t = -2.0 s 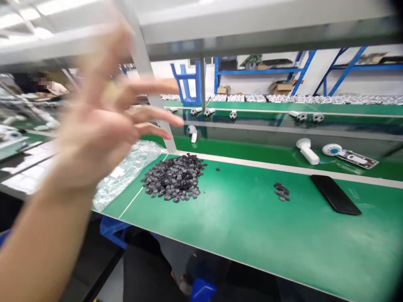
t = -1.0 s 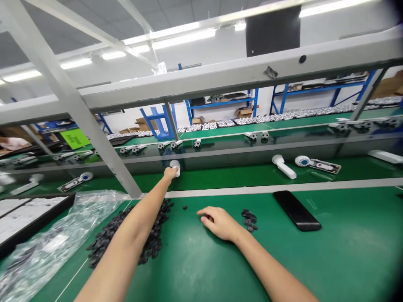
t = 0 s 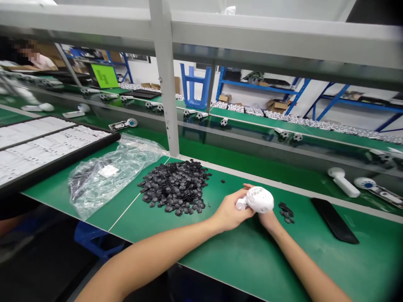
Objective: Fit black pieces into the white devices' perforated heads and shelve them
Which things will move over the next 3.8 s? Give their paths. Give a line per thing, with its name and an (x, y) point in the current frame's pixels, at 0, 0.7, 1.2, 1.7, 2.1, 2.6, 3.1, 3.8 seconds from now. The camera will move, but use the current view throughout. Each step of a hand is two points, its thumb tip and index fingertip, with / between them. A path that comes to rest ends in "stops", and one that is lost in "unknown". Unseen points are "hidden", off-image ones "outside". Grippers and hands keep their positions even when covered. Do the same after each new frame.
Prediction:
white handheld fan with round head: (256, 200) (254, 206) (240, 200) (239, 202) (240, 207) (242, 208) (246, 214) (244, 215)
left hand: (256, 215)/(257, 202) (266, 228)/(256, 222) (245, 190)/(248, 199) (242, 184)/(242, 188) (245, 189)/(241, 190) (258, 204)/(245, 196) (259, 212)/(251, 200) (257, 211)/(250, 202)
right hand: (252, 195)/(244, 184) (227, 184)/(225, 186) (248, 199)/(243, 201) (250, 201)/(251, 207) (247, 201)/(249, 205) (250, 204)/(251, 193) (272, 198)/(262, 195) (266, 202)/(263, 201)

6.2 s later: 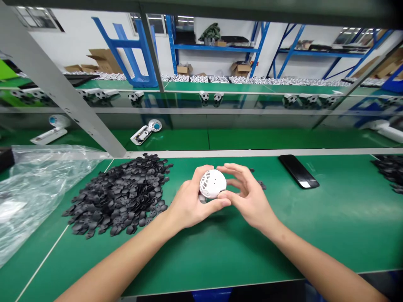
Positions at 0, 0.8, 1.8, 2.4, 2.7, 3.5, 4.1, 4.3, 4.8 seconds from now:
white handheld fan with round head: (212, 185) (197, 179) (208, 182) (208, 183) (209, 184) (209, 183) (201, 172) (201, 171) (207, 169)
small black pentagon piece: (222, 194) (202, 188) hidden hidden hidden hidden hidden hidden hidden
small black pentagon piece: (252, 169) (252, 169) (252, 169) (252, 169) (252, 169) (249, 166) (247, 164) (226, 179) (218, 194)
left hand: (228, 202)/(212, 171) (208, 189)/(198, 163) (216, 202)/(212, 174) (227, 209)/(212, 176) (228, 205)/(212, 178) (222, 200)/(213, 181) (216, 194)/(208, 174) (215, 193)/(209, 175) (224, 206)/(219, 182)
right hand: (219, 193)/(224, 172) (244, 171)/(240, 172) (219, 195)/(223, 198) (214, 200)/(224, 203) (214, 199)/(226, 204) (248, 166)/(245, 167) (249, 163)/(248, 168) (228, 180)/(226, 182) (215, 197)/(221, 199)

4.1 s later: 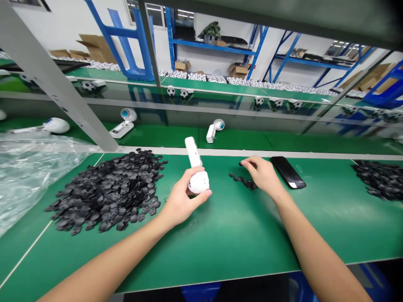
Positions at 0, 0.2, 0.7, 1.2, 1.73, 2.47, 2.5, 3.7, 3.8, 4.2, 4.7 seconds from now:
white handheld fan with round head: (196, 169) (195, 169) (202, 167) (205, 170) (206, 171) (191, 165) (192, 164) (216, 183) (217, 184) (228, 195) (239, 120)
small black pentagon piece: (241, 164) (220, 177) (211, 191) (211, 197) hidden hidden hidden hidden hidden hidden hidden
left hand: (211, 191)/(204, 172) (210, 191)/(205, 173) (218, 204)/(214, 180) (221, 206)/(216, 189) (217, 199)/(215, 186) (207, 186)/(199, 172) (207, 186)/(199, 172) (221, 207)/(212, 186) (220, 207)/(212, 187) (219, 209)/(216, 194) (205, 137)/(197, 132)
right hand: (243, 163)/(242, 167) (223, 178)/(221, 180) (210, 194)/(215, 196) (208, 198)/(220, 203) (220, 182)/(219, 191) (233, 173)/(231, 176) (233, 172)/(231, 175) (208, 201)/(207, 196) (207, 202)/(206, 196) (210, 205)/(211, 201) (240, 170)/(241, 175)

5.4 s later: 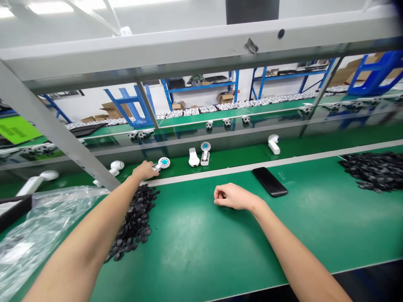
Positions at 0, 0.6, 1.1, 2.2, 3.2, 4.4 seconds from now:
white handheld fan with round head: (158, 166) (172, 199) (175, 216) (179, 217) (181, 223) (169, 200)
small black pentagon piece: hidden (205, 195) (192, 203) (191, 204) hidden hidden
left hand: (160, 168)/(155, 165) (177, 188)/(185, 196) (179, 195)/(186, 205) (196, 206)/(189, 198) (187, 200)/(197, 203) (180, 200)/(175, 190)
right hand: (218, 202)/(219, 202) (206, 196)/(205, 199) (192, 204)/(196, 206) (192, 204)/(198, 205) (192, 207)/(187, 194) (221, 198)/(220, 198)

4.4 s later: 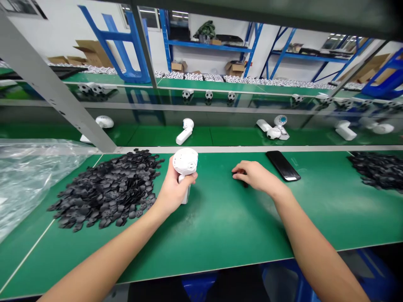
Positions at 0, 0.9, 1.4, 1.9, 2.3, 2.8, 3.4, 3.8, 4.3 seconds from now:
white handheld fan with round head: (185, 170) (186, 170) (188, 169) (183, 170) (189, 170) (201, 177) (206, 177) (205, 182) (202, 180)
small black pentagon piece: hidden (220, 176) (220, 176) (216, 173) (210, 178) (209, 185) (213, 185) (212, 192) hidden
left hand: (195, 172)/(188, 160) (196, 173)/(191, 162) (197, 174)/(193, 170) (197, 176)/(182, 150) (200, 176)/(187, 152) (215, 195)/(202, 161) (220, 193)/(206, 163) (220, 201)/(207, 168) (216, 190)/(201, 166)
right hand: (234, 176)/(232, 175) (225, 183)/(224, 184) (228, 181)/(224, 180) (218, 175)/(215, 176) (211, 180)/(209, 180) (208, 187)/(212, 192) (211, 185)/(218, 191) (212, 193)/(220, 197) (236, 157)/(227, 170)

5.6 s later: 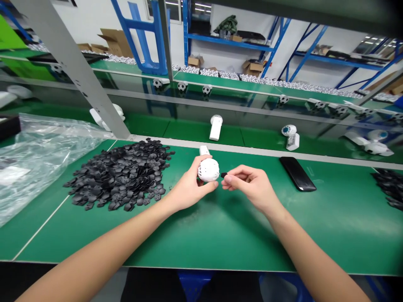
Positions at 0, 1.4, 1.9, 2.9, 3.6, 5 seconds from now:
white handheld fan with round head: (207, 166) (206, 165) (201, 160) (198, 156) (210, 155) (211, 180)
small black pentagon piece: (224, 175) (210, 173) (201, 162) (194, 155) hidden (213, 176)
small black pentagon piece: hidden hidden (245, 177) (228, 178) (219, 183) (221, 189)
left hand: (217, 183)/(214, 161) (204, 160)/(210, 160) (195, 150)/(203, 153) (187, 145)/(202, 155) (216, 189)/(223, 170) (205, 164)/(219, 175)
right hand: (225, 178)/(225, 179) (248, 175)/(250, 173) (248, 179)/(249, 178) (228, 180)/(225, 179) (220, 184)/(223, 188) (218, 198)/(221, 174)

